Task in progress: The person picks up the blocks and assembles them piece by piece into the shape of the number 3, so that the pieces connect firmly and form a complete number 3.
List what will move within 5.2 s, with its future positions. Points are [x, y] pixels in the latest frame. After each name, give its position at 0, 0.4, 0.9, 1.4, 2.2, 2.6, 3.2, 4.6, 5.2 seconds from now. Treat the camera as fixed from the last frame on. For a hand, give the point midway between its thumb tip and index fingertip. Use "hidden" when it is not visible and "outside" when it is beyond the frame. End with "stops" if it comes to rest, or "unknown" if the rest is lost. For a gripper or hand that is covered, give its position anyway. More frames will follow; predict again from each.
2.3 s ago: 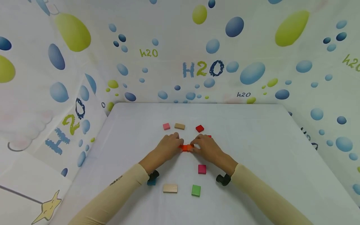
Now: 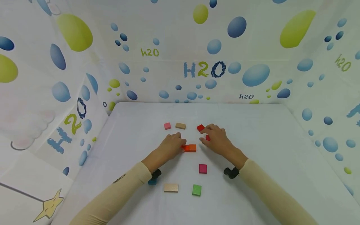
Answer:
red square block: [208, 138] [209, 138] [207, 138] [199, 141] [196, 141] stops
right hand: [196, 137] [207, 135] [205, 138] [196, 140] [193, 140] [192, 141] [192, 141] [200, 130] [198, 127]

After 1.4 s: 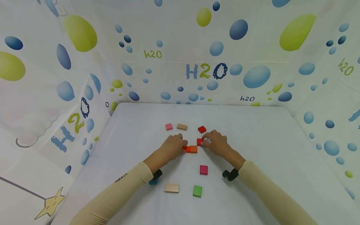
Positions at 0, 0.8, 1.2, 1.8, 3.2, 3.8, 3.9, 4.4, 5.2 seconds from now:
right hand: [197, 142] [194, 142] [193, 142] [193, 142] [201, 131] [199, 128] [199, 128] [198, 129] [194, 132]

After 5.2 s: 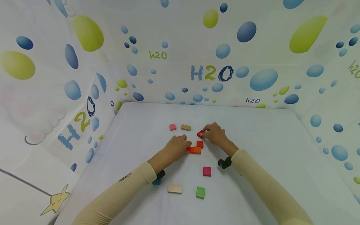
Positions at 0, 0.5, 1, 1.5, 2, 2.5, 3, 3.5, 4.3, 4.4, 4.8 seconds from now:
right hand: [197, 133] [195, 135] [194, 136] [195, 137] [195, 137] [195, 137] [196, 134] [194, 128] [186, 128] stops

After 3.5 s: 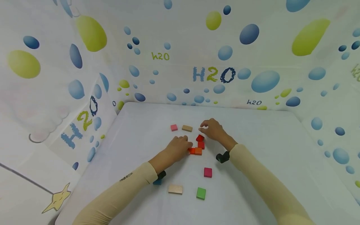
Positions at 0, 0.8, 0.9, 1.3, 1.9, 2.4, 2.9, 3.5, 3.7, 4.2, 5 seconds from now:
plain wooden rectangular block: [187, 128] [187, 129] [187, 129] [188, 129] [189, 132] [190, 135] [191, 136] stops
right hand: [195, 129] [187, 128] [187, 129] [186, 129] [188, 132] [189, 135] [189, 136] [189, 137] [190, 137] [190, 137] [178, 126]

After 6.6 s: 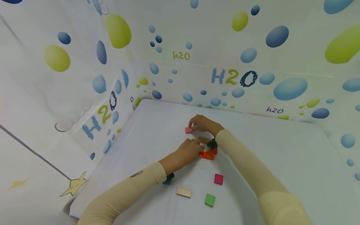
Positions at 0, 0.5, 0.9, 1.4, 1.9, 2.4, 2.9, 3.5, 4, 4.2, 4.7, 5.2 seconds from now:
light pink square block: [188, 130] [190, 131] [191, 132] [191, 132] [193, 133] [193, 136] [193, 137] stops
right hand: [186, 129] [188, 131] [188, 131] [189, 132] [191, 133] [191, 136] [191, 137] [191, 138] [192, 138] [193, 137] [198, 134] [209, 145]

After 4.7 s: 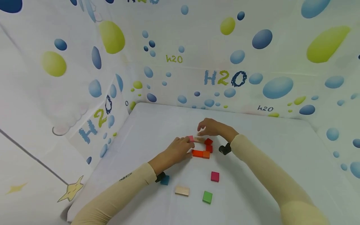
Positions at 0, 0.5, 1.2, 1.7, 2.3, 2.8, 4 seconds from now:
magenta square block: [215, 176] [215, 176] [215, 176] [215, 176] [213, 173] [211, 166] [210, 162]
right hand: [194, 134] [205, 144] [212, 174] [213, 177] [211, 173] [209, 167] [207, 163]

